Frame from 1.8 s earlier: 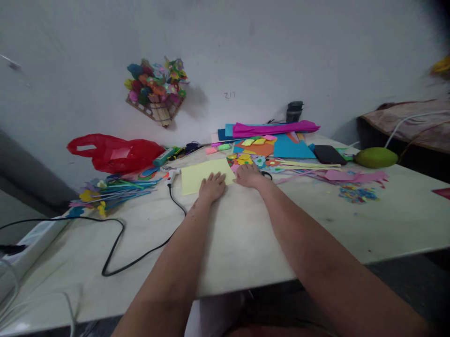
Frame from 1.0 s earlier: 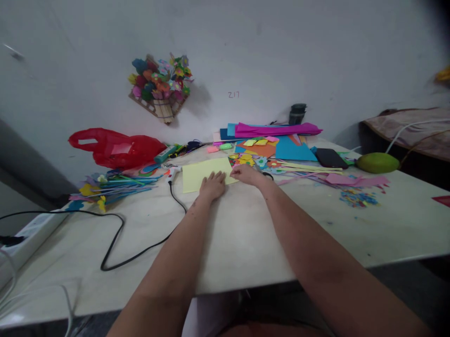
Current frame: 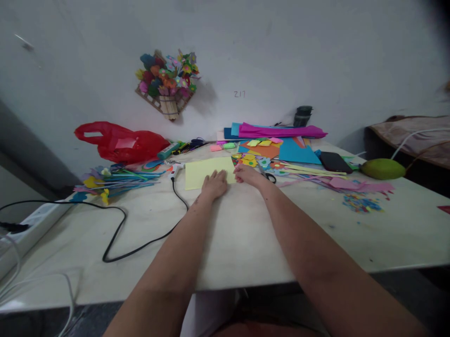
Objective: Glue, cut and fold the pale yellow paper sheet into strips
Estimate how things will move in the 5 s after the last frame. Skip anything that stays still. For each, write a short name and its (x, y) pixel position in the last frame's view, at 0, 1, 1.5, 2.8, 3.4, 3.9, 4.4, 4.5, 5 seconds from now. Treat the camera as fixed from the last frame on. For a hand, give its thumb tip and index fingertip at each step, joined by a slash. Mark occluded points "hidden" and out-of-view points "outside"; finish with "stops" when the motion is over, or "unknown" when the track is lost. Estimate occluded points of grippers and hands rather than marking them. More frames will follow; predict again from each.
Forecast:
left hand: (225, 180)/(227, 172) (226, 180)/(226, 171) (224, 180)/(226, 171) (228, 183)/(227, 182) stops
right hand: (238, 174)/(232, 174) (244, 180)/(239, 181) (241, 181)/(241, 184) (240, 182)/(238, 181) stops

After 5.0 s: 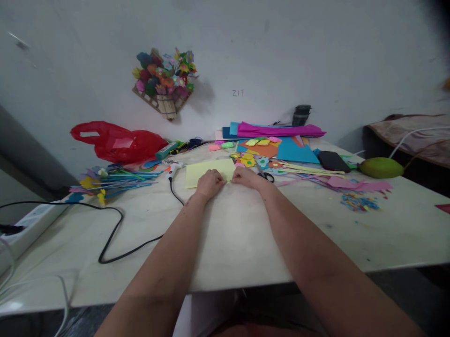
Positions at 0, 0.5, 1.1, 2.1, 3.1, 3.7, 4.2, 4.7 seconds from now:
left hand: (224, 182)/(222, 183) (223, 180)/(221, 182) (223, 179)/(221, 181) (223, 180)/(220, 181) (227, 184)/(235, 183) (233, 187)/(233, 188) (217, 183)/(217, 183) (217, 184)/(217, 184)
right hand: (233, 182)/(234, 183) (232, 182)/(237, 184) (235, 182)/(241, 183) (236, 180)/(246, 175) (236, 178)/(246, 174) (237, 178)/(247, 172) (238, 177)/(244, 172) (226, 182)/(224, 182)

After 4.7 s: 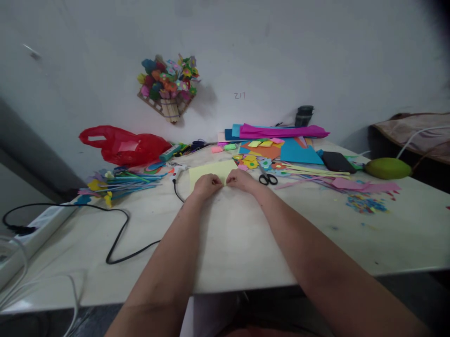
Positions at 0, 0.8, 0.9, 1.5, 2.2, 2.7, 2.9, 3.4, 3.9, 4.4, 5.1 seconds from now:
left hand: (220, 186)/(220, 186) (217, 186)/(217, 186) (217, 186)/(216, 186) (216, 185)/(216, 186) (217, 185)/(214, 182) (215, 185)/(213, 181) (215, 185)/(213, 182) (215, 185)/(213, 183) (215, 185)/(213, 184) (215, 185)/(213, 184) (202, 188)/(200, 184)
right hand: (229, 184)/(227, 183) (228, 183)/(230, 184) (228, 183)/(230, 185) (226, 183)/(231, 185) (221, 184)/(229, 183) (218, 185)/(230, 182) (218, 185)/(230, 182) (232, 182)/(232, 183) (233, 181)/(231, 181) (227, 183)/(228, 182) (235, 181)/(228, 181)

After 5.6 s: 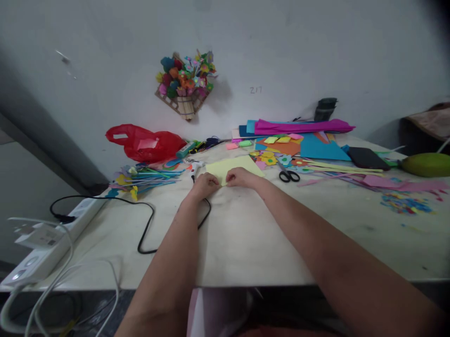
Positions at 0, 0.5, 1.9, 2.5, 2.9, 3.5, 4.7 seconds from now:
left hand: (219, 186)/(218, 185) (218, 186)/(218, 184) (216, 185)/(215, 186) (216, 183)/(215, 186) (216, 184)/(212, 186) (216, 184)/(210, 187) (214, 183)/(207, 179)
right hand: (229, 185)/(226, 183) (228, 183)/(227, 183) (227, 182)/(230, 183) (225, 182)/(232, 183) (226, 182)/(232, 182) (225, 183)/(232, 183) (227, 181)/(236, 181)

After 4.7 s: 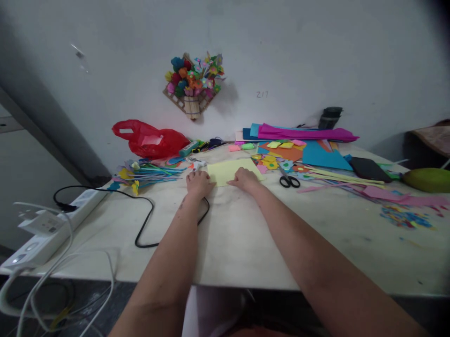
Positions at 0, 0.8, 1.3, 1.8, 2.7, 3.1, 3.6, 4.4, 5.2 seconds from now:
left hand: (214, 183)/(208, 179) (226, 181)/(222, 173) (219, 182)/(215, 174) (210, 181)/(206, 174) (215, 180)/(212, 174) (215, 180)/(212, 174) (212, 180)/(212, 170) (228, 186)/(233, 183) (225, 174)/(226, 175)
right hand: (228, 182)/(237, 183) (227, 181)/(235, 180) (229, 181)/(236, 181) (234, 179)/(241, 179) (237, 181)/(242, 181) (237, 181)/(241, 184) (237, 182)/(240, 179) (241, 177)/(243, 177) (242, 178)/(248, 180)

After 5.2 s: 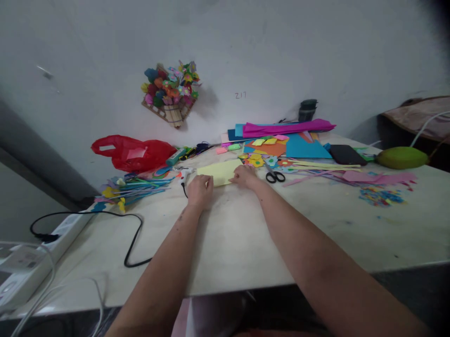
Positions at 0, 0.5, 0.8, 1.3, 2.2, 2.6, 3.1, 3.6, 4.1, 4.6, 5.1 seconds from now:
pale yellow paper sheet: (219, 172) (216, 171) (214, 169) (226, 172) (237, 180) (237, 184) (238, 193) (237, 194) (238, 194) (241, 186) (242, 185)
left hand: (212, 179)/(214, 179) (223, 173)/(229, 177) (215, 173)/(217, 173) (208, 170)/(211, 167) (220, 175)/(218, 184) (221, 178)/(217, 184) (225, 179)/(221, 183) (216, 195)/(216, 193) (212, 191)/(215, 189) (216, 191)/(215, 189) (211, 195)/(215, 192)
right hand: (230, 181)/(237, 182) (225, 177)/(233, 181) (228, 168)/(232, 172) (253, 152)/(247, 158) (245, 164)/(244, 158) (251, 164)/(250, 160) (232, 179)/(226, 175) (233, 177)/(227, 173) (229, 177)/(224, 175) (221, 186)/(217, 189) (220, 188)/(220, 189)

